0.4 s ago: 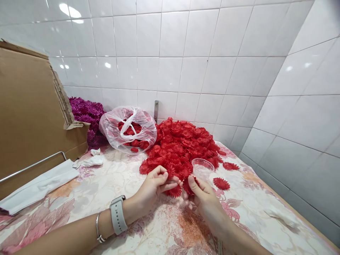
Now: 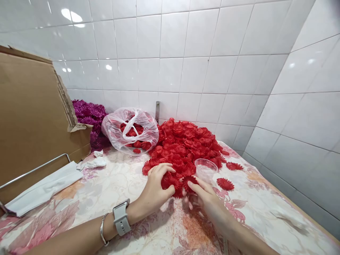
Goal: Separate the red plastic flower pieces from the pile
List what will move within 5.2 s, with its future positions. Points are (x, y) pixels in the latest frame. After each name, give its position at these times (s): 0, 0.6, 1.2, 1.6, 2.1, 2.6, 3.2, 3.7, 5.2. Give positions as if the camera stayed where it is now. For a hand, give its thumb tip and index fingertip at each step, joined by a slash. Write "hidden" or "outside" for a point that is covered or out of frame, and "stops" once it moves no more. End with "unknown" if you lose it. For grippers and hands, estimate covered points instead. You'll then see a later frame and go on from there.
small stack of red plastic flower pieces: (190, 184) (185, 188) (185, 188) (193, 183) (187, 184) (190, 184) (183, 186) (182, 186) (193, 187)
left hand: (171, 186)/(177, 177) (181, 186)/(182, 184) (183, 186)/(183, 189) (176, 172)/(169, 172) (181, 178)/(180, 177) (174, 169)/(171, 173) (178, 175)/(170, 186) (183, 186)/(180, 191) (171, 177)/(178, 170)
right hand: (186, 181)/(184, 187) (182, 184)/(184, 196) (182, 182)/(191, 197) (188, 177)/(185, 187) (186, 177)/(183, 186) (187, 176)/(186, 188) (187, 181)/(181, 181) (182, 186)/(182, 192) (185, 183)/(183, 187)

